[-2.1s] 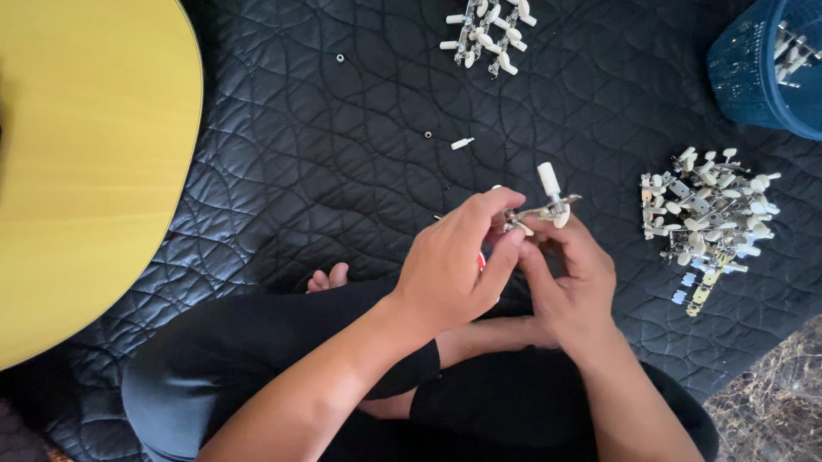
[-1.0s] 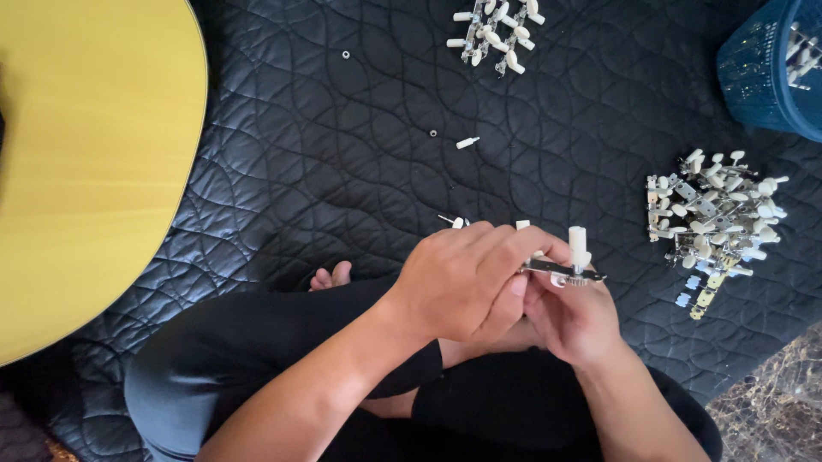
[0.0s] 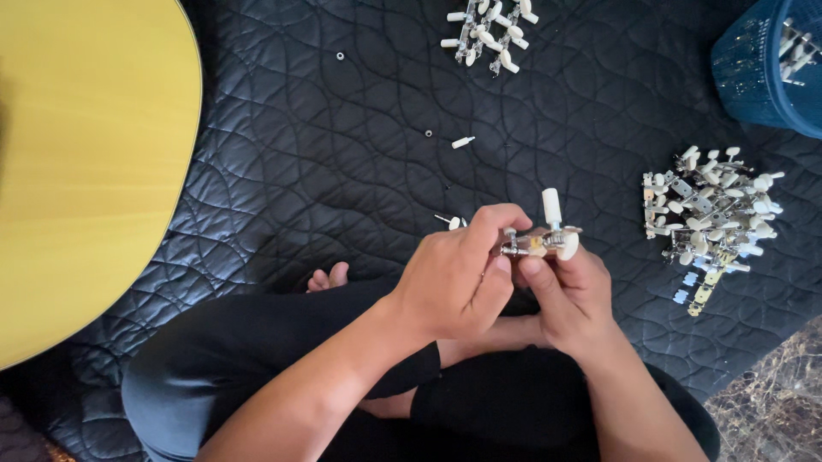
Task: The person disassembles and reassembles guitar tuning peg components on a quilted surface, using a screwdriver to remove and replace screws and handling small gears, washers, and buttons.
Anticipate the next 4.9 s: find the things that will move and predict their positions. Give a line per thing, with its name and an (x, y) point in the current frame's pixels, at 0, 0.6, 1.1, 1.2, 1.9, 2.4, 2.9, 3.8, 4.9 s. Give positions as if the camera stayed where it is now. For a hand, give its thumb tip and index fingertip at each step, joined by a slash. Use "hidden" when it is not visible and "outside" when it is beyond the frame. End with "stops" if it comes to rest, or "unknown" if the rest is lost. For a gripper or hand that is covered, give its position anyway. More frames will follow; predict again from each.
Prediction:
metal tuning machine plate with white pegs: (529, 240) (524, 229) (521, 221) (521, 221) (429, 141) (449, 155) (472, 174) (496, 194) (507, 203)
tuner shaft with white button: (527, 252) (528, 245) (525, 240) (527, 241) (502, 200) (477, 185) (477, 185) hidden hidden
worm shaft with white button: (450, 221) (450, 221) (450, 221) (450, 221) (450, 221) (479, 213) (509, 205) (497, 219) (507, 225)
left hand: (503, 265)/(523, 222) (497, 254)/(517, 223) (494, 242)/(520, 220) (494, 242)/(523, 219) (425, 182)/(444, 150) (438, 189)/(462, 151) (436, 194)/(478, 171) (469, 211)/(507, 179) (478, 210)/(506, 193)
right hand: (529, 259)/(520, 266) (520, 251)/(513, 245) (523, 248)/(514, 240) (528, 249)/(517, 237) (509, 203)/(504, 199) (457, 235)/(463, 230) (525, 213)/(523, 194) (518, 222)/(520, 207) (526, 228)/(530, 220)

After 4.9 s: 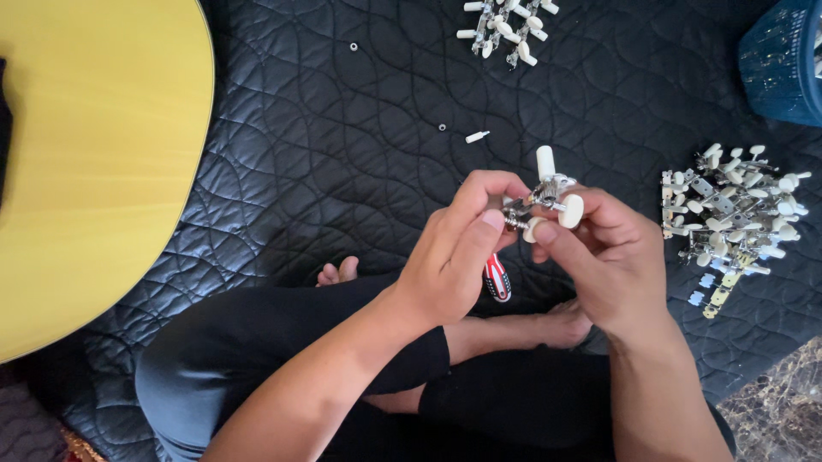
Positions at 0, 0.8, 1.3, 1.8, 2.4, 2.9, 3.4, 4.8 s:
metal tuning machine plate with white pegs: (527, 204) (516, 209) (507, 182) (513, 189) (502, 184) (508, 188) (504, 194) (539, 236)
worm shaft with white button: (524, 226) (507, 225) (511, 210) (512, 211) (513, 212) (519, 212) (515, 220) (542, 240)
left hand: (496, 211)/(525, 193) (488, 221)/(515, 209) (480, 197)/(523, 182) (491, 194)/(527, 190) (479, 185)/(521, 186) (489, 195)/(528, 192) (492, 206)/(525, 206) (523, 245)/(537, 185)
right hand: (543, 229)/(547, 221) (509, 239)/(519, 224) (515, 236)/(535, 205) (505, 226)/(498, 201) (519, 229)/(545, 199) (526, 220)/(536, 201) (522, 231)/(528, 209) (529, 246)/(542, 236)

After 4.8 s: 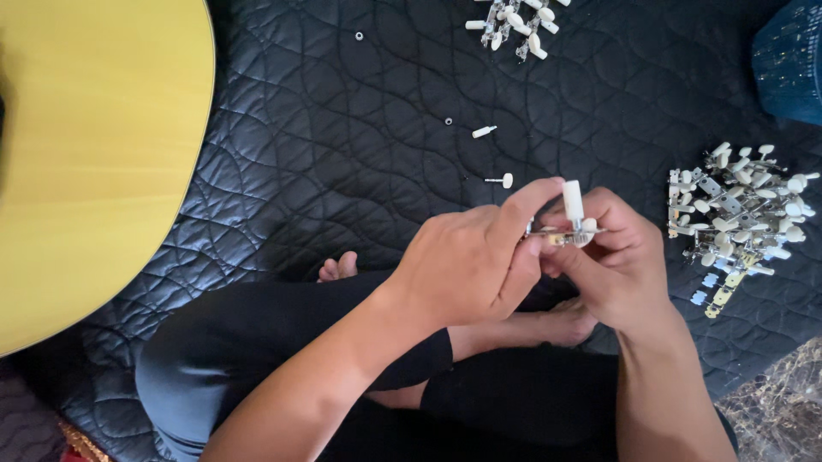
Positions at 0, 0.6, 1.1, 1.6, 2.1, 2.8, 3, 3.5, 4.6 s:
metal tuning machine plate with white pegs: (550, 234) (542, 235) (566, 233) (597, 244) (589, 243) (588, 263) (585, 258) (576, 202) (562, 198)
worm shaft with white button: (555, 239) (548, 239) (573, 235) (567, 247) (560, 246) (561, 270) (561, 266) (567, 226) (554, 228)
left hand: (534, 243)/(550, 182) (519, 260)/(544, 167) (548, 248)/(539, 237) (558, 248)/(568, 241) (546, 248)/(543, 248) (591, 332)/(533, 291) (550, 278)/(531, 283) (543, 225)/(549, 230) (535, 230)/(525, 250)
right hand: (538, 243)/(551, 233) (535, 246)/(556, 242) (566, 245)/(579, 230) (590, 257)/(600, 238) (582, 254)/(591, 238) (570, 275)/(583, 273) (570, 271)/(585, 266) (582, 223)/(569, 214) (558, 227)/(560, 220)

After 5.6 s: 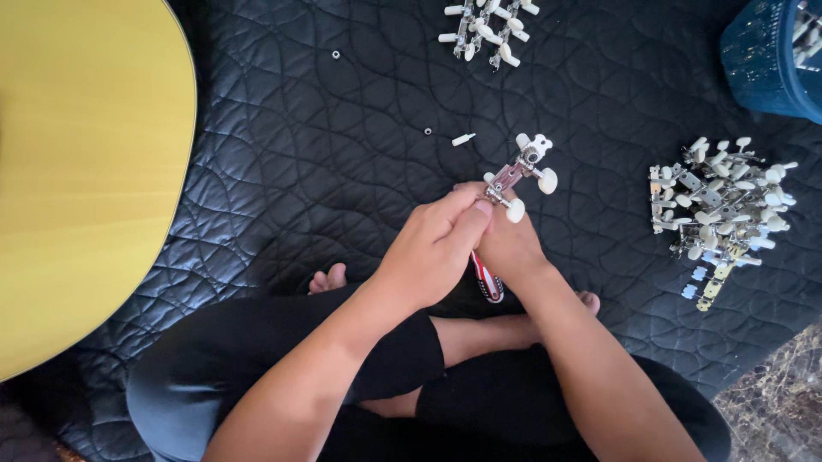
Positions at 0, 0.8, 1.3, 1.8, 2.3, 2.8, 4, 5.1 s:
metal tuning machine plate with white pegs: (505, 178) (508, 179) (516, 188) (499, 169) (376, 114) (394, 119) (512, 198) (531, 210)
worm shaft with white button: (509, 207) (512, 212) (515, 218) (499, 198) (402, 132) (417, 136) (515, 227) hidden
small dark metal gear: (428, 131) (428, 131) (428, 131) (428, 131) (428, 131) hidden (535, 236) (513, 235)
left hand: (488, 205)/(491, 228) (485, 199)/(492, 237) (493, 190)/(511, 215) (471, 174)/(487, 154) (360, 127)/(379, 105) (373, 130)/(389, 108) (490, 200)/(517, 197) (504, 219)/(520, 195)
right hand: (471, 215)/(465, 193) (511, 186)/(504, 174) (505, 184)/(495, 168) (533, 164)/(523, 147) (519, 187)/(523, 153) (425, 155)/(416, 140) (534, 244)/(543, 221) (521, 230)/(529, 219)

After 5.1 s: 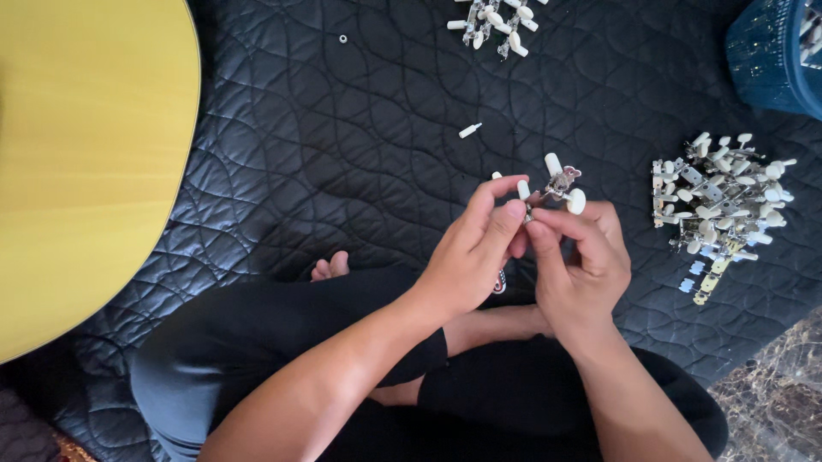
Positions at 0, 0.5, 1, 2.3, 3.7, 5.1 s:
metal tuning machine plate with white pegs: (539, 198) (532, 194) (529, 193) (541, 201) (545, 204) (565, 244)
worm shaft with white button: hidden hidden hidden hidden (545, 222) (555, 267)
left hand: (513, 206)/(528, 183) (510, 205)/(522, 182) (503, 201)/(517, 179) (514, 216)/(522, 185) (513, 214)/(523, 185) (542, 244)/(542, 228)
right hand: (529, 217)/(538, 206) (528, 216)/(531, 205) (519, 217)/(526, 206) (529, 217)/(537, 216) (514, 223)/(533, 225) (510, 184)/(508, 169)

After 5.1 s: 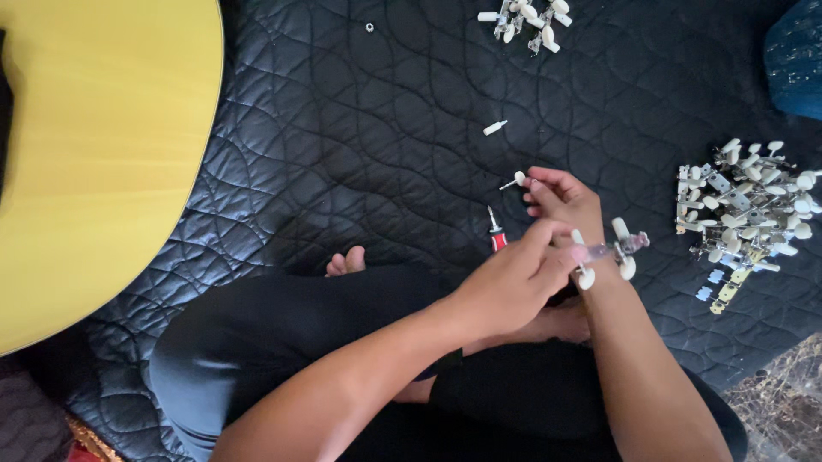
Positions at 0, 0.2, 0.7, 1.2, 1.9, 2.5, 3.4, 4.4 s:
metal tuning machine plate with white pegs: (596, 252) (572, 201) (471, 115) (452, 85) (499, 125) (538, 173) (562, 194) (576, 208)
worm shaft with white button: (584, 275) (568, 228) (489, 137) (473, 112) (512, 153) (543, 200) hidden hidden
small silver metal gear: (369, 27) (369, 27) (369, 27) (433, 103) (540, 228) (565, 224) (556, 210) (567, 220)
left hand: (573, 251)/(571, 234) (547, 207)/(551, 190) (447, 130)/(463, 114) (425, 104)/(453, 86) (469, 137)/(490, 125) (514, 179)/(533, 171) (536, 203)/(544, 184) (555, 220)/(554, 188)
right hand: (534, 184)/(533, 169) (545, 180)/(547, 157) (486, 190)/(476, 168) (377, 76)/(345, 38) (540, 236)/(540, 214) (573, 236)/(574, 219) (556, 223)/(554, 219) (565, 235)/(570, 232)

